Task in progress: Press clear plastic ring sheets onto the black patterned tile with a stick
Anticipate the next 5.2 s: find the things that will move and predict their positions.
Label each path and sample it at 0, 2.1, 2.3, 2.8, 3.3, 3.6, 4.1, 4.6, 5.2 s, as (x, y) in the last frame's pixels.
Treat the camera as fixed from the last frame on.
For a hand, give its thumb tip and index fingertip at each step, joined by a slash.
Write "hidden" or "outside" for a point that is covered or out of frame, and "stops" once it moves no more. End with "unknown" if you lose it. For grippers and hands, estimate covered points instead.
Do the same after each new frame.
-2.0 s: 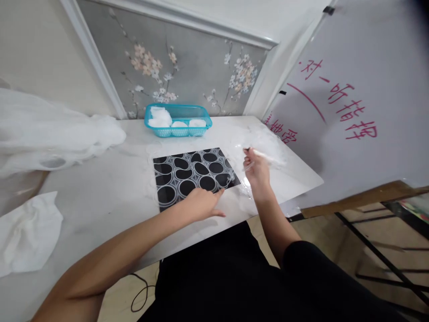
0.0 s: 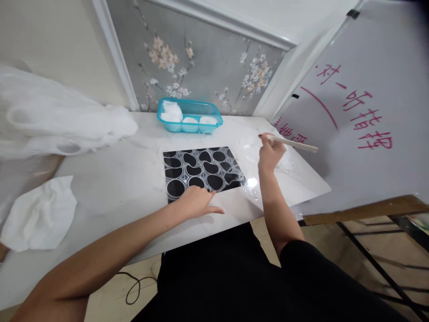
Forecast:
white stick tool: (290, 142) (256, 137) (226, 160) (209, 164) (192, 169) (189, 173) (197, 201) (268, 113) (334, 107)
translucent plastic lattice sheet: (201, 171) (201, 171) (201, 171) (201, 171) (201, 171) (201, 171) (201, 171) (201, 171) (226, 158)
bunch of clear plastic rings: hidden (233, 151) (214, 174) (216, 174) (203, 178) (196, 181) (184, 185) (248, 117) (305, 108)
left hand: (224, 214)/(214, 192) (205, 219)/(197, 200) (204, 214)/(191, 209) (192, 200)/(170, 203) (198, 227)/(178, 222) (198, 227)/(179, 214) (200, 222)/(176, 222) (190, 200)/(177, 196) (221, 139)/(217, 141)
right hand: (259, 137)/(252, 138) (226, 137)/(224, 138) (213, 157)/(214, 156) (225, 155)/(221, 157) (177, 193)/(175, 193) (176, 195)/(175, 196) (180, 199)/(173, 199) (254, 98)/(253, 99) (328, 93)/(328, 92)

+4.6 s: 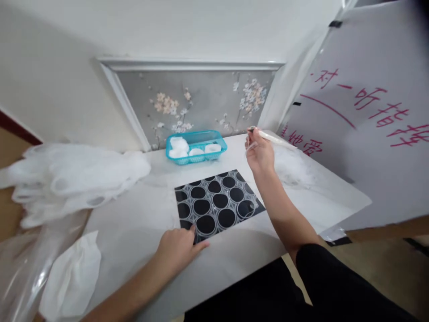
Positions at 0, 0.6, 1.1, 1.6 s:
white stick tool: (271, 139) (344, 124) (280, 150) (238, 168)
translucent plastic lattice sheet: (216, 202) (239, 182) hidden hidden
bunch of clear plastic rings: (251, 146) (311, 129) (311, 125) (217, 162)
left hand: (208, 240)/(194, 234) (229, 165)/(225, 166) (271, 129)/(261, 131) (221, 171)/(216, 179)
right hand: (254, 128)/(253, 129) (332, 111)/(333, 109) (328, 111)/(327, 110) (217, 154)/(215, 158)

